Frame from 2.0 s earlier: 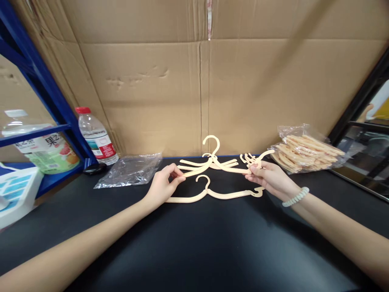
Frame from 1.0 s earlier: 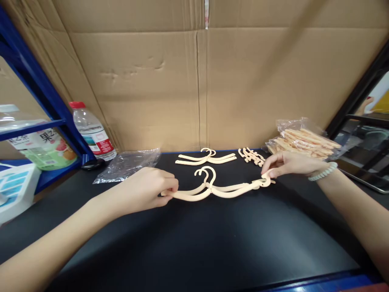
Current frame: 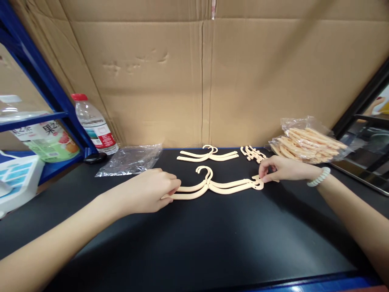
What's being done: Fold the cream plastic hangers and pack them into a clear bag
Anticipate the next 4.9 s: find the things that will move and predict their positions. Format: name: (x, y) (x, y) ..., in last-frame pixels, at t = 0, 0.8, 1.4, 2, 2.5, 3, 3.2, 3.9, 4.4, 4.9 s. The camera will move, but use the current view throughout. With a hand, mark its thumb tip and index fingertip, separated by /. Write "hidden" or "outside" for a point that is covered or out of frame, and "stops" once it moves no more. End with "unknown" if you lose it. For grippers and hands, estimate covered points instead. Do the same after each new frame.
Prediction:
cream plastic hanger: (208, 187) (210, 184) (211, 181) stops
cream plastic hanger: (207, 182) (209, 179) (211, 177) stops
left hand: (168, 193)/(168, 199) (216, 223)/(212, 186) (213, 214)/(213, 181) (209, 210)/(216, 181) (208, 215)/(220, 209) (208, 218)/(219, 212) (208, 215)/(218, 212) (207, 213)/(221, 210) (206, 213)/(223, 207) (206, 213)/(225, 206)
right hand: (259, 181)/(262, 181) (219, 211)/(214, 179) (219, 205)/(216, 176) (219, 199)/(212, 178) (223, 204)/(219, 208) (221, 206)/(214, 210) (220, 206)/(214, 209) (221, 204)/(216, 208) stops

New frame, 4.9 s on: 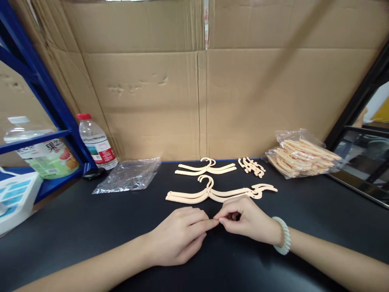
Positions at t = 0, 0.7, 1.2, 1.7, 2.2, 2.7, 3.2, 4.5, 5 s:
cream plastic hanger: (207, 170) (207, 170) (207, 170) (207, 170) (207, 170) (207, 170) (208, 171) (200, 158) (209, 166)
left hand: (204, 234)/(223, 226) (204, 233)/(225, 224) (204, 235)/(222, 230) (201, 237)/(226, 229) (203, 236)/(225, 228) (202, 237)/(225, 229) (179, 172)/(183, 168) (179, 172)/(178, 174) (184, 186)/(184, 187)
right hand: (221, 221)/(214, 226) (223, 219)/(216, 223) (224, 224)/(220, 230) (227, 228)/(223, 232) (226, 225)/(219, 231) (226, 225)/(220, 232) (243, 163)/(240, 168) (253, 167)/(249, 169) (263, 154)/(261, 154)

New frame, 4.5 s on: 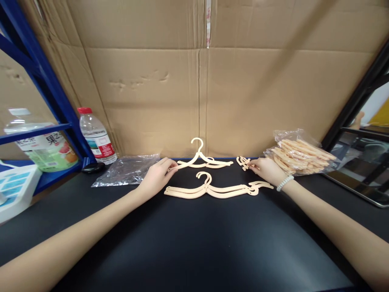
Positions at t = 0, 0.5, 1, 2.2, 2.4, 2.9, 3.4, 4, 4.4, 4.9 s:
cream plastic hanger: (199, 154) (208, 162) (213, 169) (206, 168) (207, 169) (209, 169) (205, 164) (199, 164) (203, 174) (207, 197)
cream hanger end piece: (248, 164) (250, 157) (240, 158) (247, 163) (246, 163) (248, 162) (252, 160) (253, 159) (257, 174) (259, 190)
left hand: (177, 167)/(177, 170) (183, 181)/(183, 182) (182, 182)/(180, 186) (177, 180)/(176, 183) (176, 179)/(176, 183) (177, 180)/(177, 183) (178, 180)/(178, 183) (181, 183)/(181, 185) (178, 188)/(174, 195) (178, 198)/(174, 206)
right hand: (251, 165)/(247, 167) (260, 152)/(259, 152) (247, 162)/(250, 156) (244, 170)/(249, 173) (242, 171)/(248, 174) (238, 172)/(247, 173) (239, 169)/(247, 171) (250, 158)/(246, 158) (257, 171)/(254, 170) (259, 192)/(260, 191)

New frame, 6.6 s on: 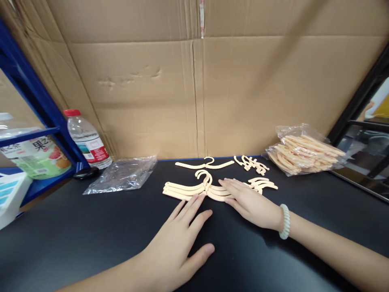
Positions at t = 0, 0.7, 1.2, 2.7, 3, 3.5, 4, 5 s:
cream hanger end piece: (265, 186) (262, 189) (259, 188) stops
left hand: (210, 246)/(214, 215) (200, 227)/(205, 194) (196, 221)/(195, 189) (196, 221)/(194, 189) (196, 219)/(193, 189) (195, 220)/(193, 189) (195, 220)/(193, 188) (191, 204)/(193, 176)
right hand: (226, 199)/(217, 184) (223, 208)/(222, 182) (222, 210)/(222, 181) (230, 195)/(221, 183) (230, 195)/(220, 184) (230, 195)/(221, 183) (229, 196)/(220, 183) (261, 164)/(261, 166)

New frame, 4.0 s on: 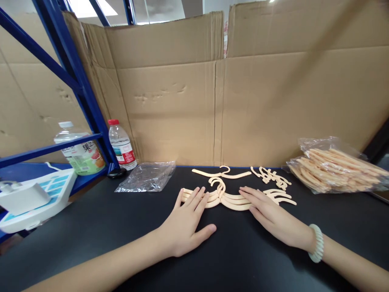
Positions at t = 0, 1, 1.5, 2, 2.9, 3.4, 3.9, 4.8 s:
cream plastic hanger: (221, 174) (221, 174) (221, 174) (223, 174) (224, 183) (224, 186) (225, 188) (224, 191)
cream hanger end piece: hidden (281, 178) (281, 180) (281, 178) (281, 162) (284, 181) (275, 188) (274, 189)
left hand: (215, 227)/(212, 195) (211, 210)/(213, 183) (202, 178)/(208, 170) (213, 177)/(213, 174) (206, 195)/(207, 193) (207, 201)/(213, 195) (208, 201)/(212, 196) (208, 202)/(211, 199)
right hand: (249, 207)/(238, 193) (283, 177)/(282, 179) (285, 177)/(281, 179) (280, 178)/(283, 177) (279, 168)/(271, 178) (270, 192)/(267, 194) (270, 197)/(271, 200) (272, 200)/(271, 201)

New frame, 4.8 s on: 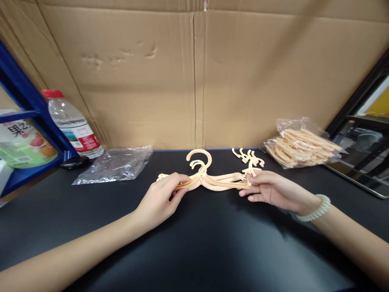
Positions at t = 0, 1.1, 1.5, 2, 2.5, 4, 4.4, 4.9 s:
cream plastic hanger: (202, 174) (202, 172) (201, 170) (201, 167) (193, 162) (200, 189) (201, 192) (203, 188)
cream hanger end piece: (251, 169) (256, 167) (259, 167) (259, 165) (259, 165) (257, 185) (257, 187) (265, 182)
left hand: (186, 188)/(189, 183) (185, 187)/(189, 183) (185, 186)/(189, 183) (185, 186)/(191, 182) (181, 180)/(185, 176) (181, 196)/(177, 203) (198, 224)/(207, 199) (197, 207)/(200, 180)
right hand: (248, 179)/(248, 180) (246, 180)/(251, 181) (246, 178)/(251, 179) (247, 176)/(248, 177) (248, 174)/(244, 171) (255, 184)/(259, 185) (243, 190)/(237, 171) (225, 209)/(222, 174)

